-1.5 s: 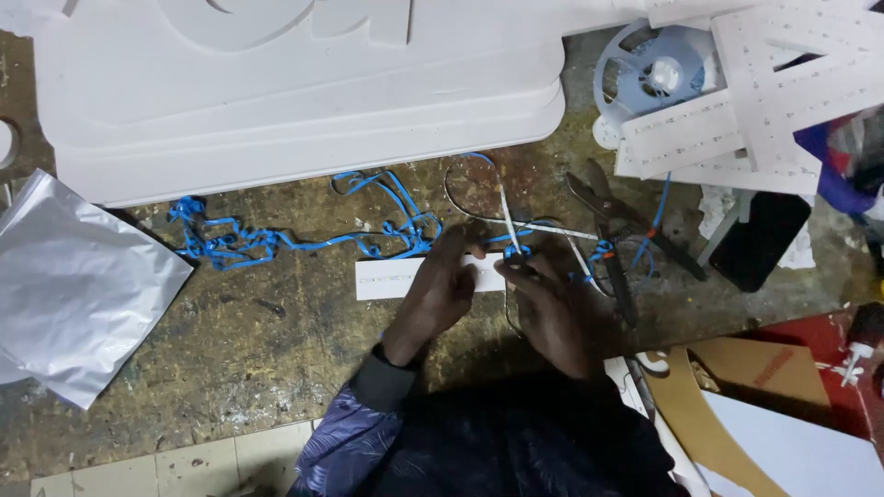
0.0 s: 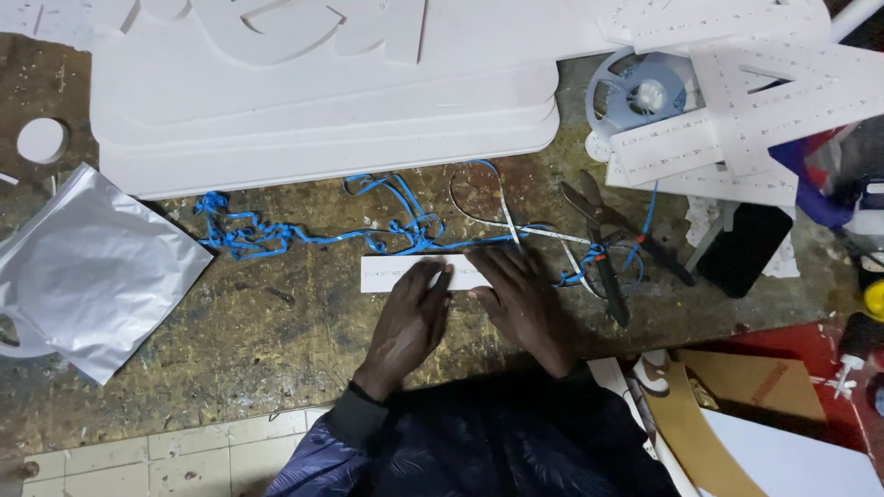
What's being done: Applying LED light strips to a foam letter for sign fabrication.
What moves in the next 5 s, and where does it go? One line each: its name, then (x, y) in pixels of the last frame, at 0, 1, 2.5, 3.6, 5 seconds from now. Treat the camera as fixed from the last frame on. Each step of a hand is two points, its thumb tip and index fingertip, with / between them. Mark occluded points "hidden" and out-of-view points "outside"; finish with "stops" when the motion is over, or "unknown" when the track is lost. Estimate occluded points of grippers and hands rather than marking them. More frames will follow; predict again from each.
white rectangular foam piece with LEDs: (435, 272) (477, 246) (659, 153) stops
white foam bar with slanted end: (405, 28) (405, 28) (405, 28) (405, 28) (423, 7)
white LED strip with blue backing: (508, 221) (508, 221) (510, 235) (501, 217) (487, 209)
left hand: (448, 299)/(455, 266) (442, 243)/(428, 215) (493, 282)/(499, 281) (494, 268)/(495, 270) (415, 72)/(396, 47)
right hand: (467, 291)/(464, 252) (551, 267)/(536, 246) (536, 298)/(530, 292) (498, 271)/(490, 255) (486, 163)/(488, 144)

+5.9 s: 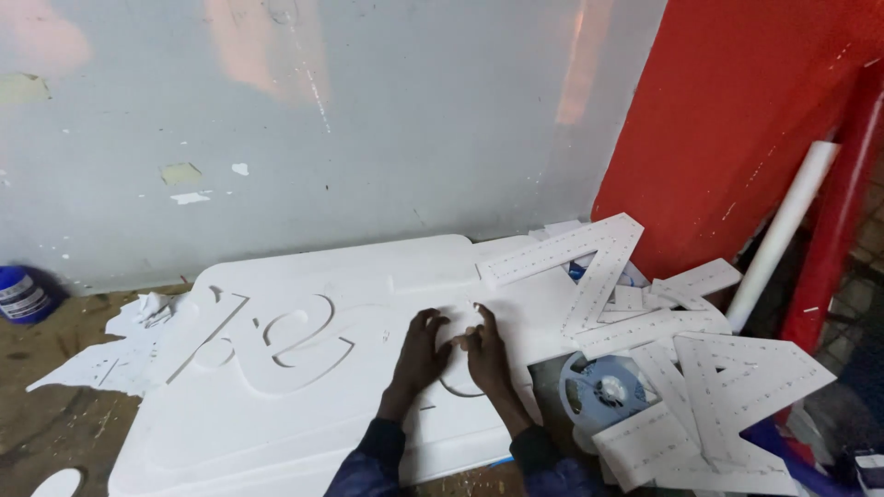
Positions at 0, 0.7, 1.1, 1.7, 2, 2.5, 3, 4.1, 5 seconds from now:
white foam bar with slanted end: (456, 329) (456, 317) (482, 407) (508, 436) outside outside outside outside outside
white foam letter piece with curved cutout: (449, 389) (449, 389) (483, 434) stops
white LED strip with blue backing: (478, 312) (489, 320) outside outside outside outside outside outside outside
left hand: (454, 338)/(448, 321) (443, 331)/(412, 314) (468, 437)/(448, 400) (473, 464)/(465, 430) outside outside outside outside outside
right hand: (467, 330)/(475, 306) (484, 331)/(486, 313) (591, 438)/(602, 419) (602, 489)/(607, 465) outside/(582, 488) outside outside outside outside

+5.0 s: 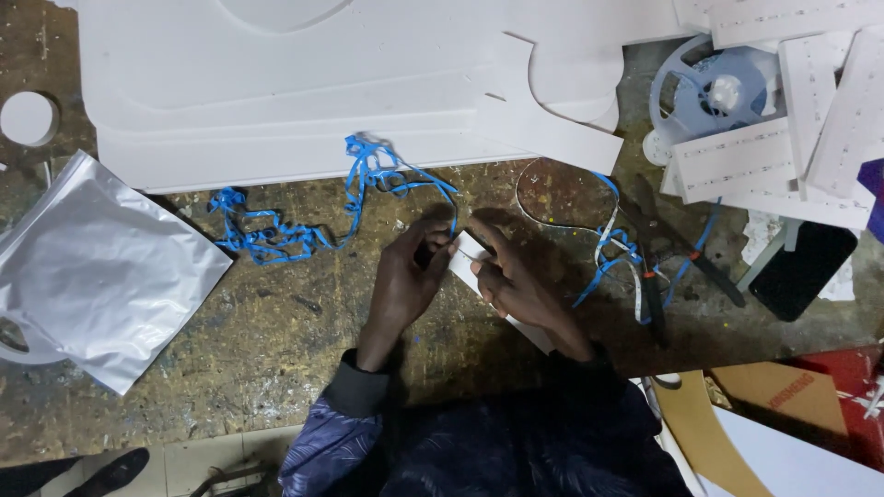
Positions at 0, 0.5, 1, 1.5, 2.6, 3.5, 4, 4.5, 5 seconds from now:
white foam bar with slanted end: (500, 291) (501, 296) (506, 292) (507, 295) (498, 285) (433, 268) stops
white LED strip with blue backing: (599, 237) (602, 238) (605, 240) (609, 240) (606, 239) (588, 255) (609, 250) (604, 241) (609, 238)
left hand: (457, 247)/(451, 226) (461, 245)/(463, 220) (460, 246)/(456, 245) (461, 246)/(457, 245) (508, 324)/(517, 286) (446, 291)/(444, 266) (466, 286)/(471, 257) (468, 284)/(471, 263) (466, 283)/(479, 267)
right hand: (474, 264)/(470, 222) (475, 274)/(457, 240) (514, 308)/(491, 290) (517, 306)/(496, 289) (511, 321)/(500, 307) (678, 256)/(670, 248) (492, 316)/(497, 279) (537, 265)/(520, 259) (537, 265)/(524, 267)

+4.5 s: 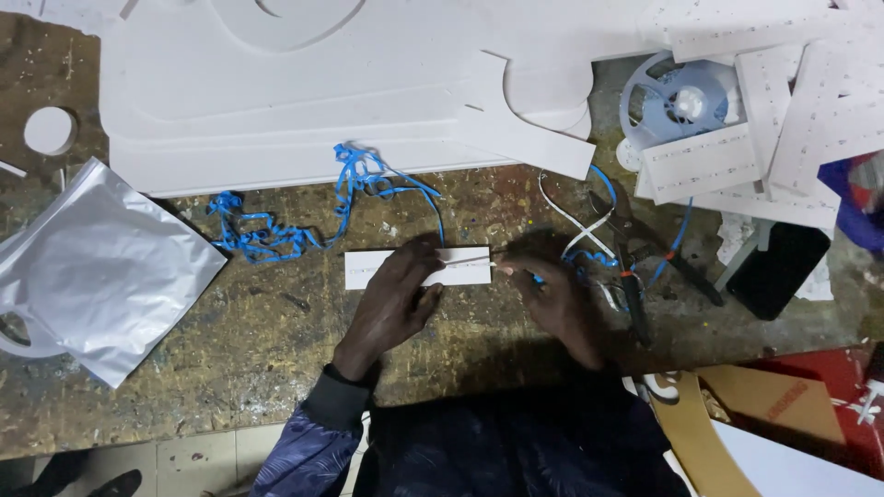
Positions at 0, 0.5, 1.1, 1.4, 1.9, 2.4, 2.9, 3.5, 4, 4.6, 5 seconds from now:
white LED strip with blue backing: (575, 242) (578, 238) (579, 234) (581, 235) (577, 239) (578, 234) (586, 235) (573, 231) (560, 233) stops
metal snips with black and orange handles: (637, 246) (637, 246) (637, 246) (637, 246) (646, 259) (648, 245) (646, 260) (663, 279) (555, 305) (534, 302) (531, 300)
left hand: (446, 284)/(449, 263) (444, 282)/(456, 268) (472, 272)/(476, 260) (489, 266)/(495, 259) (491, 263)/(496, 255) (494, 266)/(495, 255) (494, 263)/(493, 253) (493, 261)/(503, 245) (489, 256)/(485, 242) (488, 260)/(486, 247) (491, 257)/(482, 260)
right hand: (514, 267)/(498, 261) (513, 266)/(501, 267) (524, 265)/(506, 260) (528, 265)/(511, 256) (615, 267)/(671, 217) (620, 278)/(670, 240) (629, 296)/(638, 234) (679, 322)/(664, 281) (580, 340)/(554, 306) (547, 333)/(537, 307) (529, 332)/(528, 306)

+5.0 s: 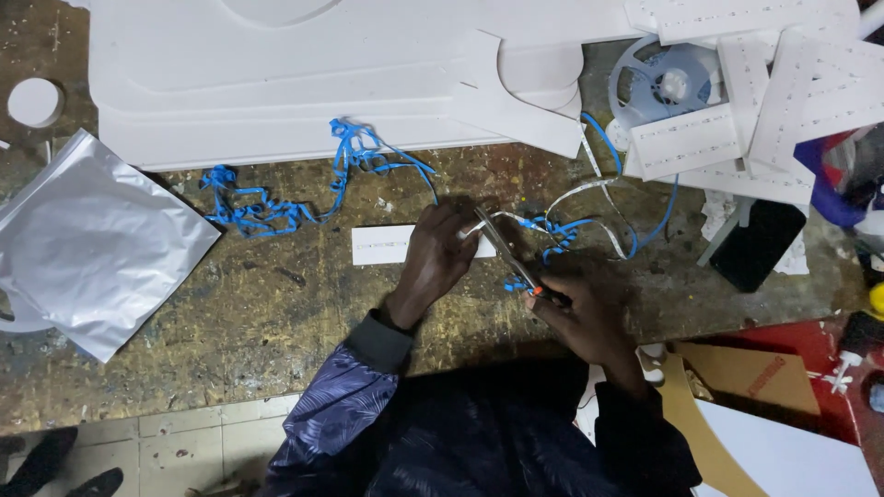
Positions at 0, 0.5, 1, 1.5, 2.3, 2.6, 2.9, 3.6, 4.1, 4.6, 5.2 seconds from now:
white foam bar with slanted end: (424, 243) (424, 243) (424, 243) (424, 243) (424, 243) (426, 241) (428, 241) (425, 241) (430, 241) (424, 245) (454, 224)
white LED strip with blue backing: (551, 207) (550, 206) (550, 206) (549, 204) (581, 183) stops
metal snips with black and orange handles: (525, 273) (522, 273) (523, 273) (522, 271) (578, 242) (577, 243) (580, 242) (577, 242) (570, 256) (551, 271) (528, 288)
left hand: (488, 227)/(479, 230) (486, 226)/(489, 216) (481, 229)/(485, 220) (481, 228)/(485, 221) (491, 236)/(491, 227) (478, 227)/(491, 219) (490, 230)/(493, 218) (495, 233)/(485, 215) (499, 247)/(498, 207) (459, 268)/(463, 249) (483, 245)/(469, 201)
right hand: (524, 304)/(523, 281) (529, 304)/(523, 291) (528, 302)/(520, 285) (530, 306)/(523, 287) (569, 274)/(578, 242) (563, 279)/(576, 246) (563, 277)/(574, 244) (561, 278)/(575, 246) (557, 290)/(568, 246) (539, 310)/(552, 262) (543, 261)/(551, 229)

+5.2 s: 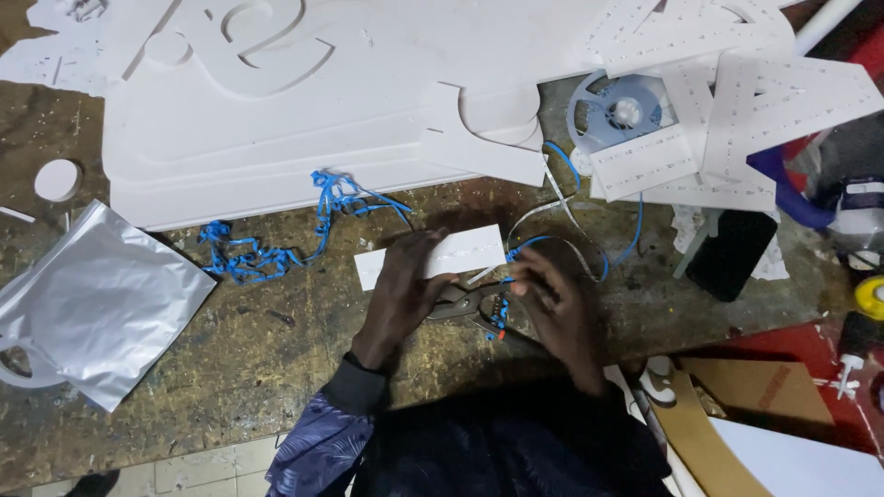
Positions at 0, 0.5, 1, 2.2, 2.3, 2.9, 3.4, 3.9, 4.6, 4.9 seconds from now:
white foam bar with slanted end: (430, 257) (463, 269) (482, 271) (498, 249) (495, 246) (506, 259) (497, 260) (490, 254) (489, 247) (500, 251)
left hand: (457, 275)/(438, 235) (491, 277)/(472, 240) (471, 280)/(470, 250) (450, 257)/(444, 249) (444, 255)/(441, 253) (476, 276)/(470, 272) (475, 290)/(467, 268) (468, 289)/(466, 270) (451, 266)/(446, 269) (453, 264)/(444, 269)
right hand: (516, 286)/(523, 255) (487, 280)/(505, 250) (509, 278)/(522, 250) (546, 252)/(605, 217) (565, 259)/(612, 244) (487, 287)/(474, 278) (484, 300)/(479, 295) (482, 303)/(482, 297) (489, 286)/(483, 292) (488, 281)/(481, 281)

